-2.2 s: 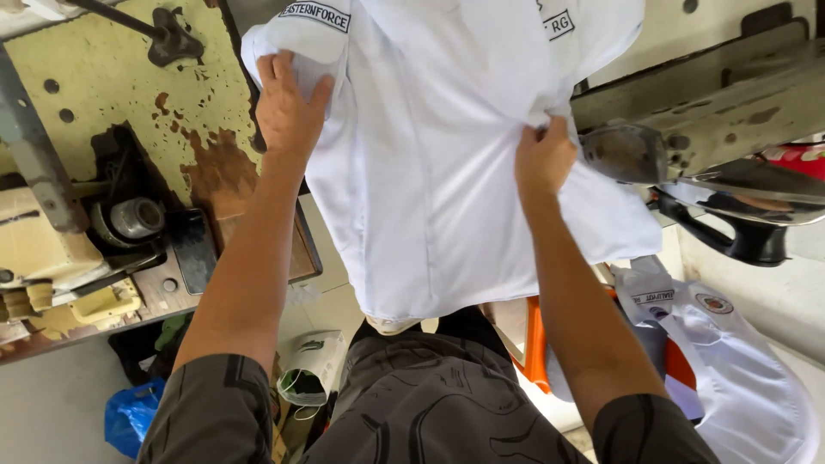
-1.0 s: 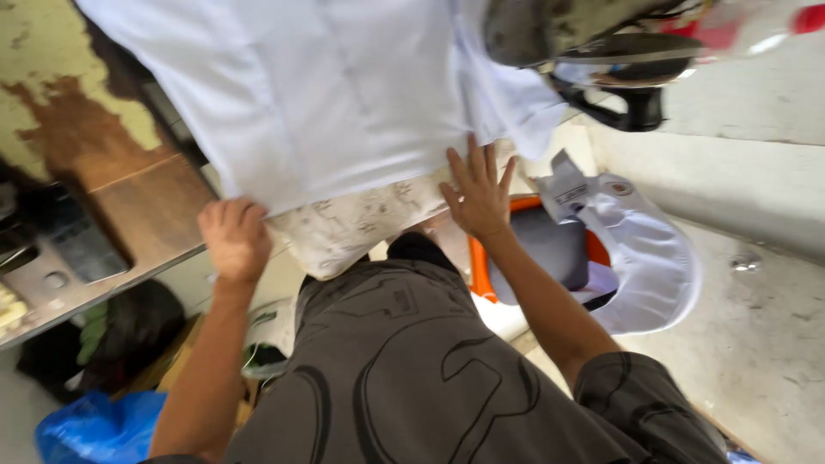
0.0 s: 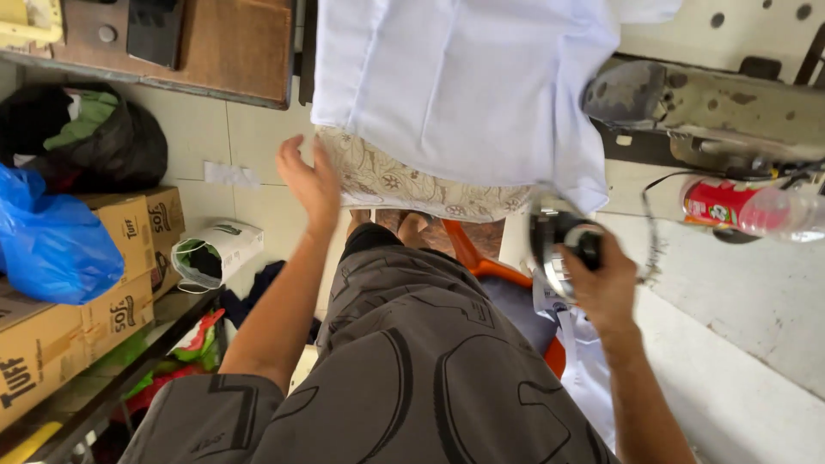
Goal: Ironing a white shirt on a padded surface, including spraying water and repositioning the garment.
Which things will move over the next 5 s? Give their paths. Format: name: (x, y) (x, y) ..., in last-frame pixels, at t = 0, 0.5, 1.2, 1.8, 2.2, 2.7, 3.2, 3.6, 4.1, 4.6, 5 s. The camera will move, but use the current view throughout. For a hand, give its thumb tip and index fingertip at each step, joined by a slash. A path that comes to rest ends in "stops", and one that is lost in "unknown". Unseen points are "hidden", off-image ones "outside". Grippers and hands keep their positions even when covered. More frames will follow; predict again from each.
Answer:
white uniform shirt: (464, 64) (506, 36) (475, 1) (469, 22) (473, 41) (453, 63) (470, 45) (450, 56) (461, 53) (450, 57) (463, 44)
chrome iron with black handle: (565, 245) (375, 132) (327, 114) (409, 148) (437, 164) (456, 168) (492, 156) (482, 110) (412, 144) (497, 145) (514, 228)
left hand: (326, 148)/(320, 144) (311, 111)/(317, 114) (300, 110)/(302, 117) (297, 107)/(298, 120) (294, 110)/(295, 121) (285, 107)/(289, 117) (404, 126)/(404, 138) (369, 122)/(375, 132) (308, 102)/(311, 110) stops
right hand: (559, 247)/(584, 230) (359, 152)/(373, 116) (311, 130)/(328, 96) (397, 163)/(405, 137) (421, 183)/(427, 147) (440, 186)/(444, 157) (471, 153)/(498, 135) (456, 106)/(483, 95) (386, 167)/(400, 130) (482, 129)/(511, 132) (505, 214)/(532, 220)

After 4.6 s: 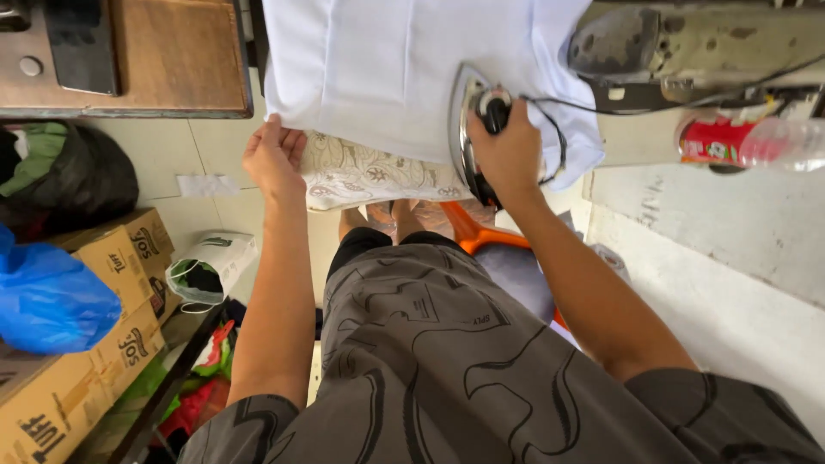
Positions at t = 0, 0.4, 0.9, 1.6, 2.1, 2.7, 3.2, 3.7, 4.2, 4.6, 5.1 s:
white uniform shirt: (419, 45) (428, 27) outside outside (446, 9) (446, 28) (431, 43) (433, 89) (431, 99) (437, 84) (418, 81)
chrome iron with black handle: (485, 131) (514, 213) (712, 177) (681, 147) (681, 147) (681, 147) (681, 147) (681, 147) (681, 147) (681, 147) (693, 146)
left hand: (274, 120)/(278, 126) (273, 118)/(279, 124) (270, 146)/(278, 147) (279, 179)/(285, 186) (305, 36)/(298, 43) outside (343, 221)/(350, 217) (348, 220)/(351, 222) (349, 222)/(351, 227) (391, 207)/(397, 216) (428, 190)/(439, 198)
right hand: (467, 120)/(497, 116) (504, 203)/(531, 202) (699, 193)/(744, 185) (518, 160)/(524, 165) (445, 172)/(458, 152) (383, 123)/(406, 99) (378, 188)/(381, 182) (386, 222)/(372, 205) (373, 224)/(376, 211) (378, 231)/(381, 231) (670, 175)/(726, 177)

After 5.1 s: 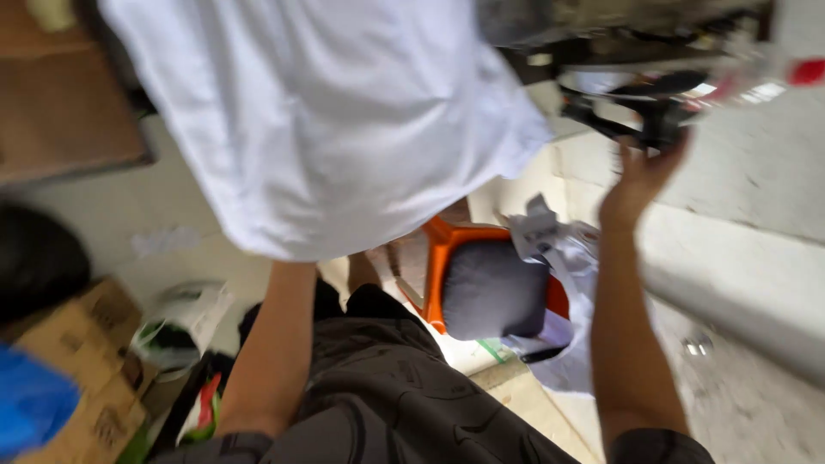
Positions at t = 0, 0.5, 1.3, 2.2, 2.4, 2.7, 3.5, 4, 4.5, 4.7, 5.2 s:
white uniform shirt: (329, 90) (339, 85) (320, 85) (336, 72) (329, 52) (321, 11) outside outside outside outside outside
chrome iron with black handle: (634, 103) (514, 233) (334, 177) (328, 167) (339, 173) (347, 182) (317, 113) (327, 129) (332, 106) (325, 91) (309, 43)
left hand: (368, 205)/(383, 211) (289, 220)/(314, 213) (226, 255)/(266, 224) (307, 243)/(304, 239) (311, 248)/(309, 246) (287, 270)/(283, 274) outside outside outside outside outside
right hand: (618, 138)/(676, 129) (525, 207)/(553, 178) (316, 194)/(310, 162) (304, 189)/(308, 153) (317, 194)/(323, 160) (313, 186)/(336, 153) (284, 111)/(315, 95) (294, 117)/(331, 109) (306, 101)/(339, 80) (299, 83)/(333, 64) (277, 39)/(313, 17)

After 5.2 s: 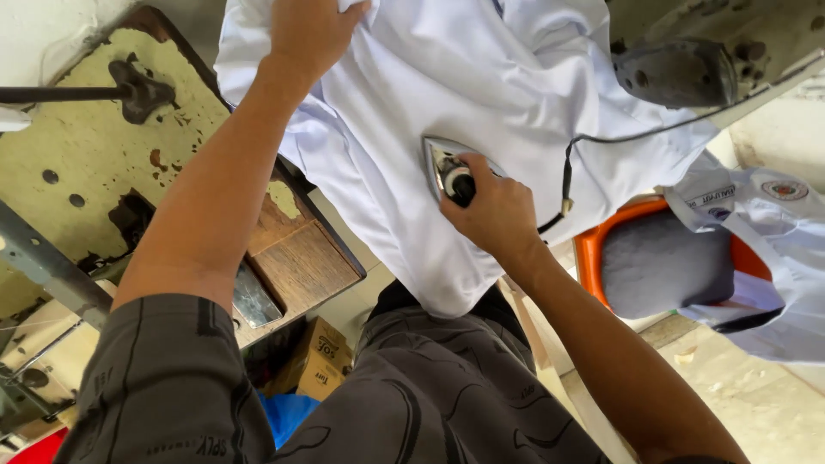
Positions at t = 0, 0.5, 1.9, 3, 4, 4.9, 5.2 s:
white uniform shirt: (458, 103) (425, 97) (426, 84) (420, 80) (466, 169) (438, 165) (423, 193)
chrome iron with black handle: (464, 183) (433, 166) (369, 106) (360, 80) (476, 275) (398, 105) (480, 253)
right hand: (444, 196)/(461, 161) (410, 178)/(430, 141) (350, 111)/(366, 75) (336, 74)/(351, 39) (460, 287)/(453, 257) (364, 120)/(376, 74) (451, 261)/(461, 219)

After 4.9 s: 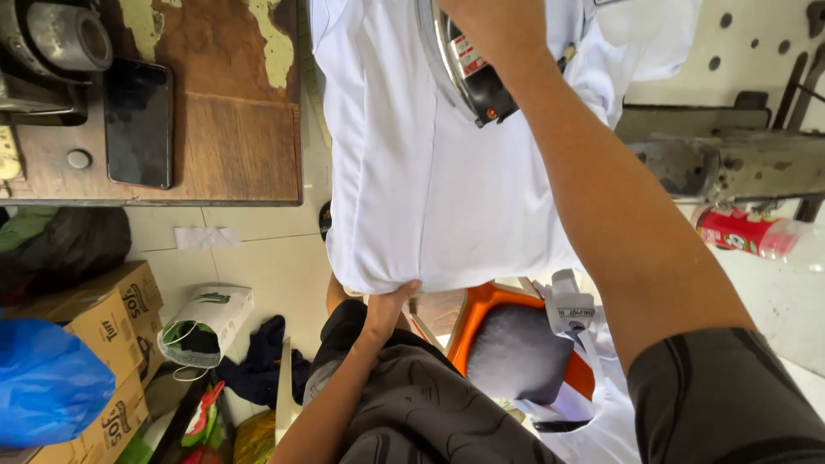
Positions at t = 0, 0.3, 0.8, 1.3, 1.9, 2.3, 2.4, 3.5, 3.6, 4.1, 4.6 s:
white uniform shirt: (458, 129) (475, 115) (463, 116) (447, 99) (452, 197) (489, 198) (489, 198) (511, 46) (512, 20) (501, 26) (492, 40)
chrome iron with black handle: (470, 45) (457, 226) (471, 47) (460, 54) (444, 199) (432, 259) (437, 251) outside outside outside outside
left hand: (419, 289)/(396, 273) (401, 290)/(376, 273) (398, 294)/(385, 276) (394, 294)/(379, 279) (394, 293)/(382, 319) (393, 323)/(390, 315) (361, 309)/(361, 299) outside outside outside outside
right hand: (436, 33)/(470, 6) (428, 218)/(456, 186) (461, 5)/(485, 0) (448, 22)/(471, 16) (419, 182)/(447, 159) (413, 251)/(437, 224) (418, 240)/(442, 213) outside outside outside outside

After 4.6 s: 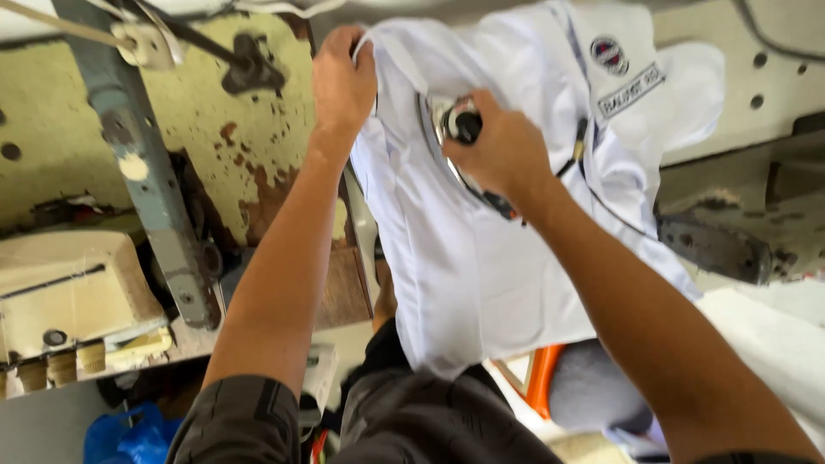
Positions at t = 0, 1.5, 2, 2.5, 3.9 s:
white uniform shirt: (522, 180) hidden (515, 243) (522, 244) (505, 223)
chrome iron with black handle: (464, 148) (558, 271) (542, 236) (497, 375) (592, 419)
right hand: (445, 135)/(468, 103) (534, 269)/(557, 246) (527, 212)/(547, 205) (477, 380)/(480, 342) (567, 396)/(591, 372)

